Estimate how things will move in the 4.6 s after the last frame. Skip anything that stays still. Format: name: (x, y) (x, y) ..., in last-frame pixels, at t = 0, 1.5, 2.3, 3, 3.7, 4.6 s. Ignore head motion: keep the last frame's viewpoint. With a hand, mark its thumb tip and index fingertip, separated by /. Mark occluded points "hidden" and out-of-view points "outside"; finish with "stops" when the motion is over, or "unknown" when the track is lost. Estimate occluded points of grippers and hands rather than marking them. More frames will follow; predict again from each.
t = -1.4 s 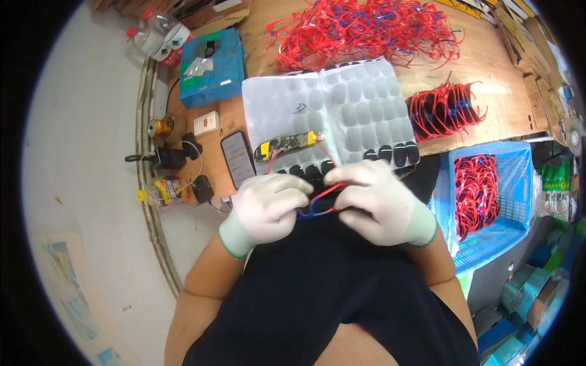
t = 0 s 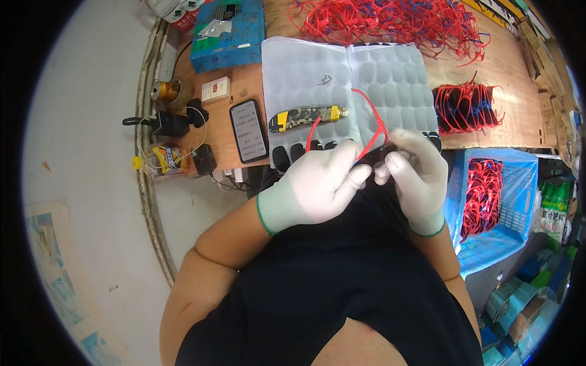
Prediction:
red and blue sunglasses frame: (364, 154) (372, 146) (393, 169) (382, 164) (386, 153) (426, 129)
dark sunglass lens: (380, 156) (376, 151) (395, 188) hidden hidden hidden
dark sunglass lens: hidden hidden (341, 153) (382, 168) (384, 156) (428, 133)
left hand: (364, 176)/(361, 163) (363, 173)/(373, 139) (343, 163)/(335, 145) (373, 150)/(380, 154) (381, 156)/(382, 156) (379, 129)/(380, 121)
right hand: (387, 163)/(390, 140) (374, 168)/(374, 151) (391, 204)/(396, 165) (395, 189)/(383, 188) (389, 178)/(387, 170) (444, 143)/(447, 139)

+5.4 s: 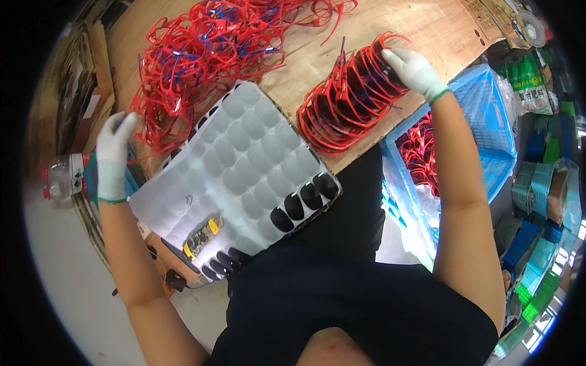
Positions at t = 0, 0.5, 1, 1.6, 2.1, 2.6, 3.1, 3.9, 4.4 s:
red and blue sunglasses frame: (142, 128) (175, 247) (222, 272) (248, 284) (252, 295) (249, 300) (273, 315) (271, 271) (248, 284)
dark sunglass lens: (326, 186) (327, 187) (325, 206) (242, 307) (242, 321) (237, 326) (261, 334) hidden hidden
dark sunglass lens: (239, 256) (239, 256) (239, 256) (239, 256) (239, 256) (239, 256) (239, 256) (248, 269) (255, 278)
left hand: (131, 113)/(128, 115) (189, 276)/(184, 261) (229, 287)/(232, 278) (256, 303)/(256, 291) (257, 315)/(257, 306) (254, 318)/(251, 306) (269, 326)/(269, 320) (249, 285)/(240, 275) (231, 293)/(244, 286)
right hand: (386, 52)/(386, 58) (339, 173)/(351, 161) (335, 201)/(330, 166) (267, 280)/(256, 269) (266, 286)/(264, 291) (265, 307)/(266, 304) (278, 323)/(267, 314) (282, 285)/(267, 274) (267, 293)/(260, 294)

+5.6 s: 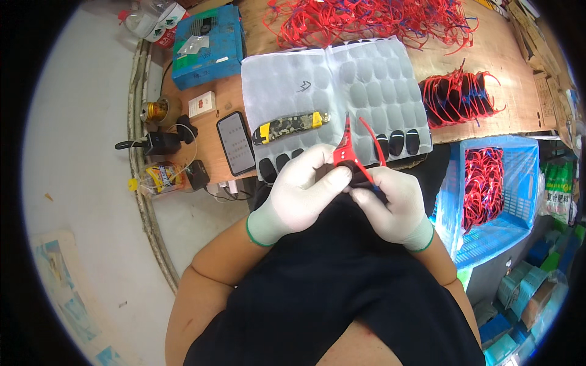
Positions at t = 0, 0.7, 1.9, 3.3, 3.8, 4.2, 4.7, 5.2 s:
red and blue sunglasses frame: (355, 165) (361, 174) (491, 87) (482, 98) stops
red and blue sunglasses frame: hidden hidden outside (350, 167) (353, 182) (356, 178) (363, 193) (336, 195)
dark sunglass lens: (412, 142) (412, 142) (412, 142) (365, 170) (358, 188) (363, 187) (366, 199) (338, 203)
left hand: (346, 173)/(349, 169) (337, 183)/(351, 179) outside (348, 189)/(352, 175) (343, 201)/(347, 198) (341, 198)/(348, 201) (347, 219)/(359, 191) (320, 222)/(335, 200)
right hand: (359, 192)/(356, 182) (355, 201)/(359, 192) (495, 89)/(493, 94) (375, 177)/(378, 151) (374, 177)/(355, 184) (373, 199)/(363, 196) (359, 214)/(360, 219) (336, 219)/(345, 201)

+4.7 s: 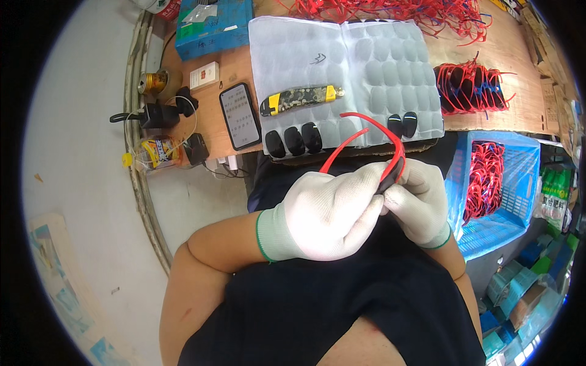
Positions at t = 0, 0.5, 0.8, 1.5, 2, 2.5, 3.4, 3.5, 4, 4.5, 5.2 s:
red and blue sunglasses frame: (386, 170) (356, 171) (319, 193) (360, 158) (370, 160) (371, 151) (358, 151) (357, 155) (364, 155) (373, 149) (398, 132)
dark sunglass lens: (392, 176) (360, 179) hidden hidden hidden hidden hidden hidden hidden hidden hidden
dark sunglass lens: (275, 144) (275, 144) (277, 144) (320, 154) (362, 172) (364, 160) (348, 164) (346, 167) (359, 167) (369, 155) (396, 137)
left hand: (369, 197)/(385, 167) (338, 200)/(356, 175) (280, 148)/(278, 145) (312, 160)/(302, 147) (347, 160)/(359, 157) (352, 155)/(354, 150) (332, 151)/(351, 151) (331, 154)/(346, 152) (346, 157)/(352, 157) (334, 148)/(348, 153) (346, 191)/(348, 175)
right hand: (381, 192)/(380, 198) (355, 198)/(366, 177) (353, 224)/(353, 215) (359, 185)/(356, 163) (377, 191)/(362, 191) (382, 178)/(365, 178) (372, 181)/(355, 182) (371, 183)/(356, 187) (376, 185)/(363, 180) (387, 172)/(369, 173) (407, 157)/(387, 150)

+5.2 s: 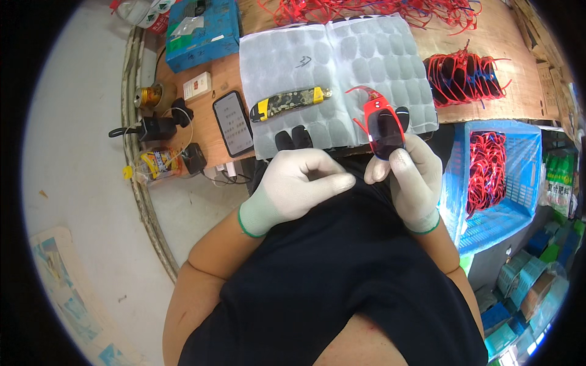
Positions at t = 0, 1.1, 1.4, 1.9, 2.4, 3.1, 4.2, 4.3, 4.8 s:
red and blue sunglasses frame: (385, 128) (345, 148) (342, 153) (350, 149) (359, 139) (341, 155) (492, 78) stops
red and blue sunglasses frame: hidden hidden hidden hidden hidden hidden outside outside (275, 90)
dark sunglass lens: (385, 134) (342, 158) (341, 164) (345, 160) (349, 146) (373, 133) hidden hidden hidden
left hand: (338, 191)/(340, 175) (328, 162)/(335, 157) (331, 152)/(338, 158) (333, 166)/(336, 165) (344, 165)/(344, 162) (364, 141)/(369, 126) outside outside (280, 126)/(265, 51)
right hand: (395, 154)/(375, 148) (359, 174)/(354, 186) (351, 178)/(354, 187) (357, 179)/(353, 180) (357, 171)/(355, 168) (379, 153)/(386, 146) (509, 87)/(510, 86) (489, 102)/(491, 97) (400, 123)/(405, 119)

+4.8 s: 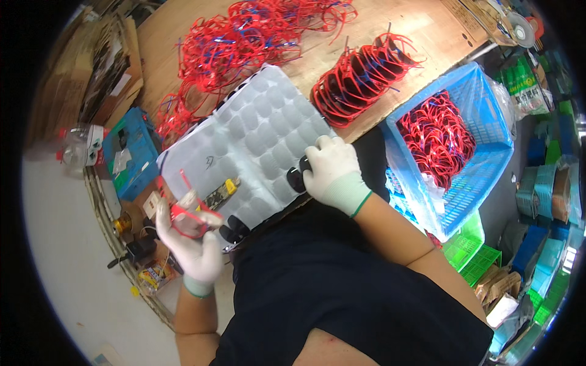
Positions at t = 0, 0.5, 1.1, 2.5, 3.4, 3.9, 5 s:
red and blue sunglasses frame: (188, 215) (252, 230) (265, 220) (266, 232) (253, 237) (264, 248) (298, 205)
dark sunglass lens: (306, 166) (314, 162) (273, 219) (271, 241) (256, 242) (264, 255) (297, 228)
dark sunglass lens: (238, 226) (238, 226) (238, 226) (238, 226) (238, 226) (238, 226) (260, 194)
left hand: (208, 233)/(164, 197) (257, 249)/(242, 213) (272, 239)/(269, 224) (268, 255)/(273, 248) (256, 258)/(257, 241) (262, 269)/(260, 255) (255, 208)/(239, 196)
right hand: (314, 167)/(317, 160) (317, 162)/(319, 147) (279, 225)/(274, 197) (277, 232)/(274, 237) (267, 252)/(270, 252) (270, 261)/(264, 233) (300, 230)/(285, 200)

